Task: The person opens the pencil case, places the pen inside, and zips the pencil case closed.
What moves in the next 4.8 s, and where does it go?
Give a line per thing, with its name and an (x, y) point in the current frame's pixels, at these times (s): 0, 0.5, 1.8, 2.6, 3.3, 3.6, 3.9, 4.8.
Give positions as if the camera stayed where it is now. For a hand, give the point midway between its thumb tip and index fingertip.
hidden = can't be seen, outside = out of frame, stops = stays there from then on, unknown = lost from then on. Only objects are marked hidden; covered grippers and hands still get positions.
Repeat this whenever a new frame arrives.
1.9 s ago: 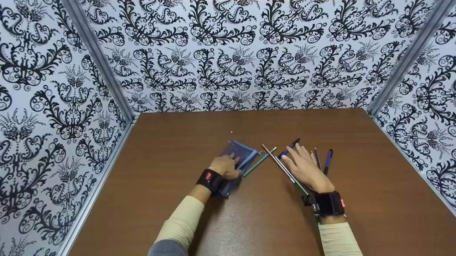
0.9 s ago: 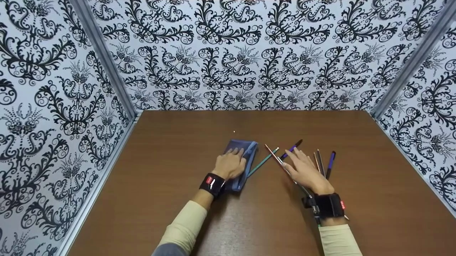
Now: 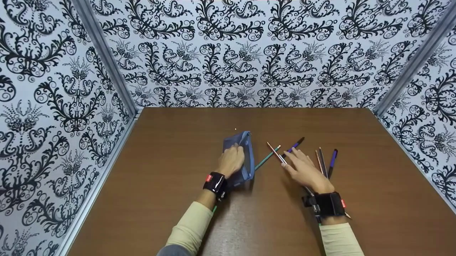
left hand: (240, 148) (240, 152) (243, 163) (237, 150) (236, 152) (236, 152) (237, 150) (237, 146)

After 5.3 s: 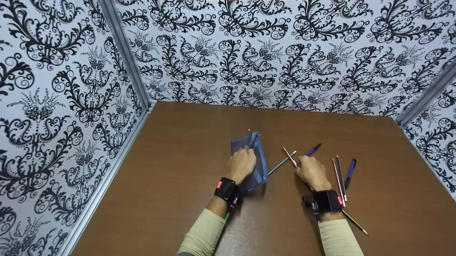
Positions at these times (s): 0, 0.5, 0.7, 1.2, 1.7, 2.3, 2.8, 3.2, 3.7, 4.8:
red striped pencil: (296, 166) (297, 165) (297, 166) (298, 165) (300, 157) (304, 149) (302, 147) (300, 146) (294, 146) (273, 153)
right hand: (298, 170) (300, 171) (300, 172) (300, 170) (303, 162) (306, 151) (304, 149) (302, 149) (294, 149) (274, 157)

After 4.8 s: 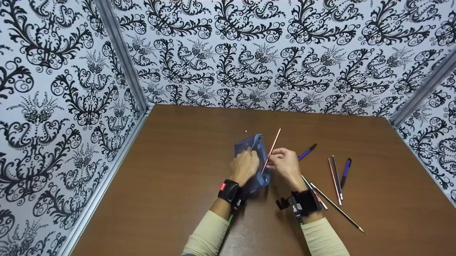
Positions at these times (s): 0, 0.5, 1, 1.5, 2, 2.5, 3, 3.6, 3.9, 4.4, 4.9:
red striped pencil: (270, 153) (265, 156) (262, 158) (261, 158) (261, 155) (260, 154) hidden hidden hidden hidden hidden
left hand: (254, 151) (254, 152) (255, 152) (256, 153) (256, 152) (256, 151) (253, 150) (249, 149) (247, 148) stops
right hand: (271, 157) (266, 161) (264, 163) (263, 164) (262, 164) (262, 165) (261, 163) (263, 161) (265, 161) (274, 161) (286, 162)

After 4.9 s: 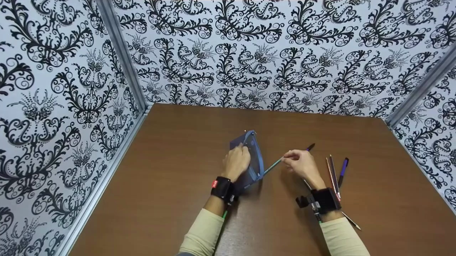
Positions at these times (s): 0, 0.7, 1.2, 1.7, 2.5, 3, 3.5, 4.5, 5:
teal pencil: (308, 184) (308, 184) (308, 184) (308, 183) (307, 182) (307, 182) (307, 182) (305, 174) (303, 172)
right hand: (285, 161) (300, 170) (302, 178) (302, 180) (302, 180) (304, 180) (306, 179) (305, 171) (304, 168)

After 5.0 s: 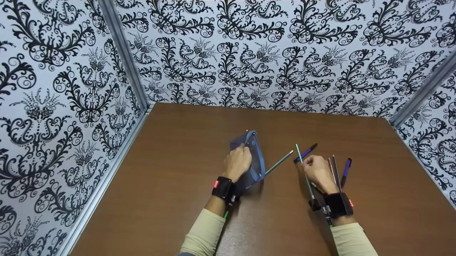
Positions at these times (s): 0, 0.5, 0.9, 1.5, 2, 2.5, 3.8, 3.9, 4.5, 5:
teal pencil: (305, 172) (301, 168) (298, 165) (292, 159) (288, 158) (288, 157) (286, 156) (286, 156) (279, 150) (270, 149)
right hand: (306, 168) (302, 162) (300, 160) (296, 155) (293, 153) (292, 152) (291, 152) (291, 151) (285, 145) (275, 146)

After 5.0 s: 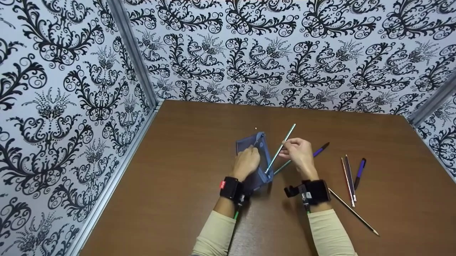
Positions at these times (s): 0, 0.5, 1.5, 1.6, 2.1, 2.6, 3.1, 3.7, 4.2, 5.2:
teal pencil: (280, 149) (276, 150) (265, 158) (265, 159) (262, 160) hidden hidden hidden hidden hidden
right hand: (285, 145) (280, 148) (269, 155) (268, 155) (265, 157) (263, 158) (264, 158) (267, 155) (278, 152) (294, 158)

